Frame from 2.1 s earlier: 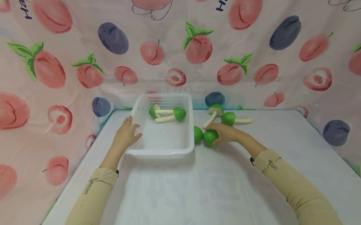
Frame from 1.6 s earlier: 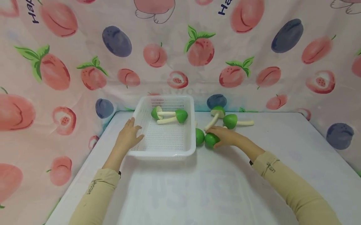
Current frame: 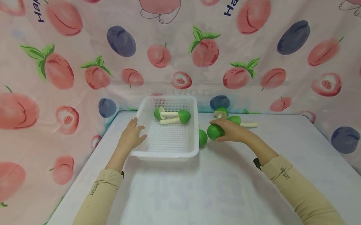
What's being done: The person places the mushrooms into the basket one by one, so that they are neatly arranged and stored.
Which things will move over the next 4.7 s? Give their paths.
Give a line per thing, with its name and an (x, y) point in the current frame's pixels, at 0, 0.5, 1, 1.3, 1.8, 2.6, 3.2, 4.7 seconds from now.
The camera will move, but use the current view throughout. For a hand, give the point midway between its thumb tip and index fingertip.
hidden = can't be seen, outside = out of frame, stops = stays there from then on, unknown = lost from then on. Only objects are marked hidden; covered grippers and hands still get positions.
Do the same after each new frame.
green-capped toy mushroom with white stem: (215, 131) (217, 126) (214, 124) (209, 123) (205, 123) (197, 114) (187, 112) (165, 107)
right hand: (214, 131) (215, 126) (211, 123) (206, 122) (201, 122) (194, 113) (184, 110) (163, 107)

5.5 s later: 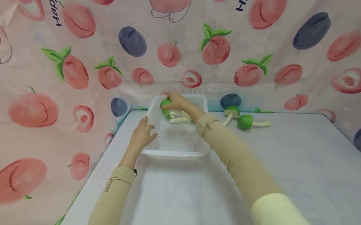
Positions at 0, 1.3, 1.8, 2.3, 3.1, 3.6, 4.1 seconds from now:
green-capped toy mushroom with white stem: (166, 106) (163, 119) (164, 121) (165, 122) (170, 123) stops
right hand: (165, 104) (163, 119) (163, 121) (164, 121) (160, 113) (161, 107) (161, 105)

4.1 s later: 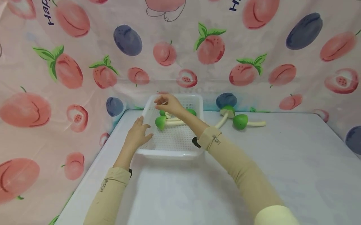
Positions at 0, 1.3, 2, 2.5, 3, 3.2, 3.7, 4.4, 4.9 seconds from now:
right hand: (156, 105) (200, 107) (231, 109) (237, 111) (239, 114) (239, 115) (239, 119) stops

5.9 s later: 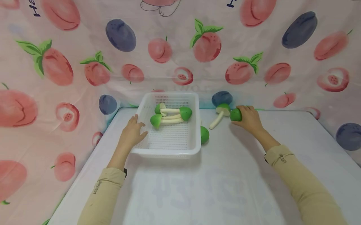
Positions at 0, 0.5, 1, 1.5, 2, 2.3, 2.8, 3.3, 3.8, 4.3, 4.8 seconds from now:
green-capped toy mushroom with white stem: (236, 115) (235, 117) (239, 117) (233, 119) (229, 119) (223, 119) (208, 118) (191, 122) (185, 125) (182, 126) (180, 125)
right hand: (236, 115) (235, 116) (237, 116) (236, 115) (231, 116) (224, 117) (208, 116) (192, 120) (185, 124) (182, 125) (180, 124)

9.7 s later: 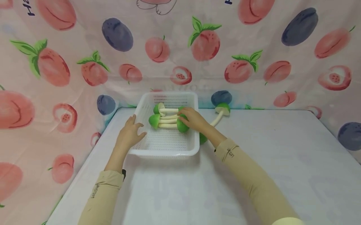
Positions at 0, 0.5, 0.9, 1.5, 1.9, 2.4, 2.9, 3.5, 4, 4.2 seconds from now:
right hand: (179, 117) (186, 117) (193, 114) (204, 113) (212, 113) (222, 110) (225, 103) (223, 102) (224, 105) (226, 106)

